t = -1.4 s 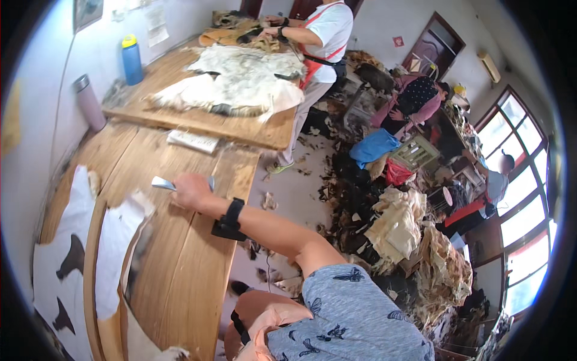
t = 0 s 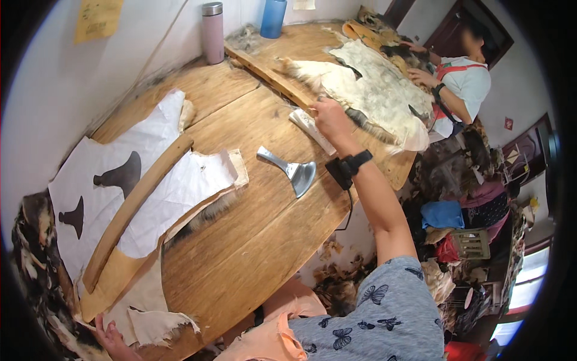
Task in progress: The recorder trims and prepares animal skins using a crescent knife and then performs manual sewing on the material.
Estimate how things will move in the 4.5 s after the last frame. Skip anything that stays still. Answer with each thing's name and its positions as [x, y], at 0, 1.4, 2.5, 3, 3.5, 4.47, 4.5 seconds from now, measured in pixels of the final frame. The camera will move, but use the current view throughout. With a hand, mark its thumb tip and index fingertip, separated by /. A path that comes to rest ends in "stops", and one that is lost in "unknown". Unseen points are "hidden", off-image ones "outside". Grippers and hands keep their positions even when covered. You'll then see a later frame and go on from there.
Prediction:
needle with white thread: [312, 109] [302, 305] [397, 318] [396, 337] [387, 327] [390, 308] [390, 308]
left hand: [108, 325]/[95, 314] [300, 320]/[305, 304] [336, 240]/[333, 235] [379, 259]/[377, 254] [363, 249]/[359, 244] [361, 252]/[354, 254] [366, 253]/[360, 255]
right hand: [316, 111]/[312, 111] [298, 297]/[301, 294] [423, 341]/[423, 342] outside [401, 352]/[401, 353] [410, 331]/[409, 332] [410, 333]/[410, 333]

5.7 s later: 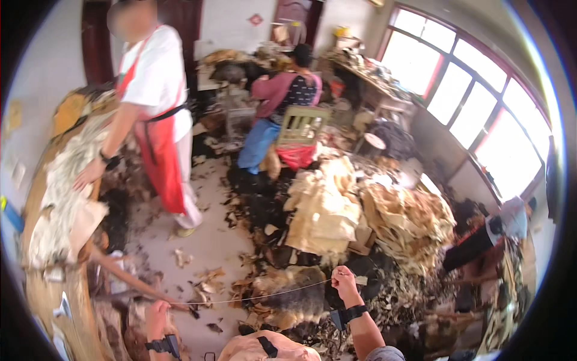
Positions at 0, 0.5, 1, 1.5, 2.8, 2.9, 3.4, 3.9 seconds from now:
needle with white thread: [252, 297] [219, 307] [207, 307] [198, 318] [195, 323] [199, 321] [194, 324] [191, 335]
left hand: [165, 305]/[166, 306] [145, 336]/[146, 335] [141, 346]/[142, 347] [148, 360]/[149, 360] outside [143, 360]/[143, 359] outside outside
right hand: [333, 271]/[334, 271] [288, 262]/[289, 263] [268, 256]/[269, 258] [253, 260]/[253, 261] [232, 276]/[233, 278] [234, 276]/[234, 278] [226, 276]/[227, 278] [205, 286]/[207, 288]

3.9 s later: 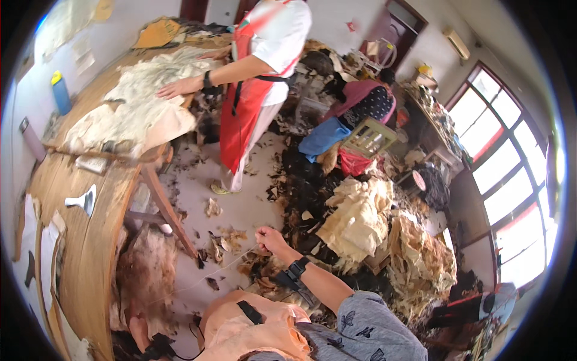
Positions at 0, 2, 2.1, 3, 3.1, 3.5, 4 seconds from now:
needle with white thread: [215, 274] [82, 338] [83, 338] [88, 341] [89, 342] [87, 343] [80, 349]
small triangular cream hide piece: [83, 349] [83, 349] [83, 349] [97, 358] stops
right hand: [256, 235]/[256, 237] [73, 342]/[75, 343] [74, 343]/[76, 343] [82, 351]/[81, 347] [81, 350]/[80, 347] [76, 343]/[75, 340] [84, 348]/[82, 350]

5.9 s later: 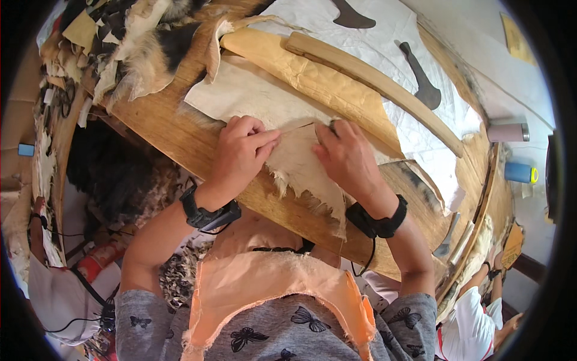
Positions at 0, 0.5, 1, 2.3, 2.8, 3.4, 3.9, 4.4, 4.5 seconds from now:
needle with white thread: [325, 131] [285, 131] [284, 132] [283, 126] [283, 123] [279, 131] [291, 126] [306, 119] [332, 124]
left hand: [272, 145]/[277, 135] [270, 144]/[274, 134] [269, 143]/[272, 133] [269, 135]/[270, 131] [268, 133]/[271, 131] [260, 132]/[268, 133] [262, 130]/[269, 123] [268, 130]/[274, 125] [269, 132]/[278, 126]
right hand: [322, 147]/[324, 132] [297, 135]/[292, 126] [294, 139]/[292, 132] [292, 120]/[289, 116] [294, 120]/[289, 118] [285, 133]/[283, 113] [292, 138]/[278, 116] [323, 113]/[319, 111] [396, 96]/[391, 92]

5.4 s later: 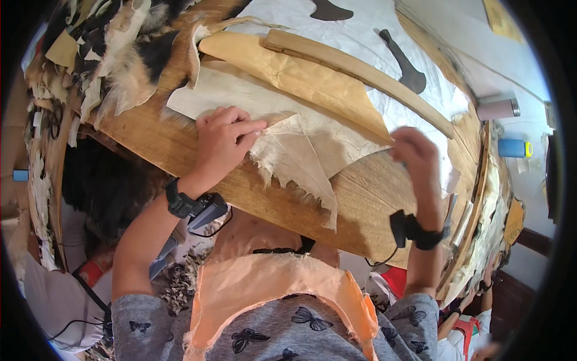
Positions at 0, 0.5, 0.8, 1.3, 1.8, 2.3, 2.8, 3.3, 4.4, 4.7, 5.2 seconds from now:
needle with white thread: [334, 137] [292, 134] [296, 155] [309, 196] [361, 247] [291, 177] [301, 179] [300, 187] [290, 176] [317, 193] [367, 208]
small triangular cream hide piece: [296, 159] [296, 160] [295, 159] [296, 161] [298, 164] [294, 160] [296, 164] [301, 165] [292, 156] [296, 162] [305, 170]
left hand: [256, 133]/[262, 126] [257, 134]/[262, 126] [258, 137]/[266, 131] [258, 146]/[266, 129] [258, 145]/[266, 128] [282, 178]/[290, 159] [264, 129]/[259, 127] [282, 177]/[288, 167] [274, 154]/[275, 134] [265, 131]/[262, 129] [286, 150]/[289, 143]
right hand: [402, 146]/[399, 134] [319, 139]/[318, 134] [329, 169]/[327, 165] [345, 225]/[335, 219] [380, 265]/[369, 259] [299, 161]/[292, 158] [334, 173]/[331, 171] [308, 169]/[300, 166] [306, 196]/[307, 192] [346, 191]/[342, 187] [399, 228]/[395, 223]

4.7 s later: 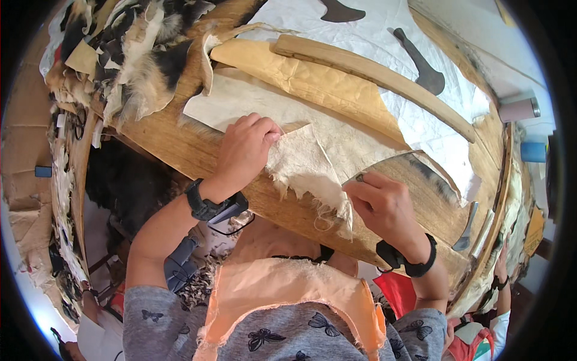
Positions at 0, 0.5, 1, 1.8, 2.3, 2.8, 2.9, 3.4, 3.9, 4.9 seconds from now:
needle with white thread: [326, 199] [374, 215] [415, 220] [374, 208] [372, 196] [366, 210] [364, 211] [367, 203] [364, 200] [336, 179]
small triangular cream hide piece: [307, 167] [313, 175] [305, 170] [311, 174] [312, 176] [299, 180] [298, 180] [300, 174] [297, 175] [305, 177]
left hand: [276, 136]/[273, 134] [295, 155]/[299, 148] [290, 127]/[289, 137] [317, 147]/[323, 146] [316, 154]/[323, 151] [313, 159]/[315, 157] [311, 161]/[313, 159] [314, 159]/[326, 153] [314, 167]/[325, 163] [315, 165]/[327, 165]
right hand: [355, 197]/[351, 193] [406, 237]/[400, 232] [438, 245]/[434, 238] [354, 216]/[360, 216] [346, 205]/[351, 201] [315, 216]/[321, 215] [310, 218]/[316, 216] [322, 184]/[329, 181] [316, 185]/[329, 183] [342, 181]/[341, 179]

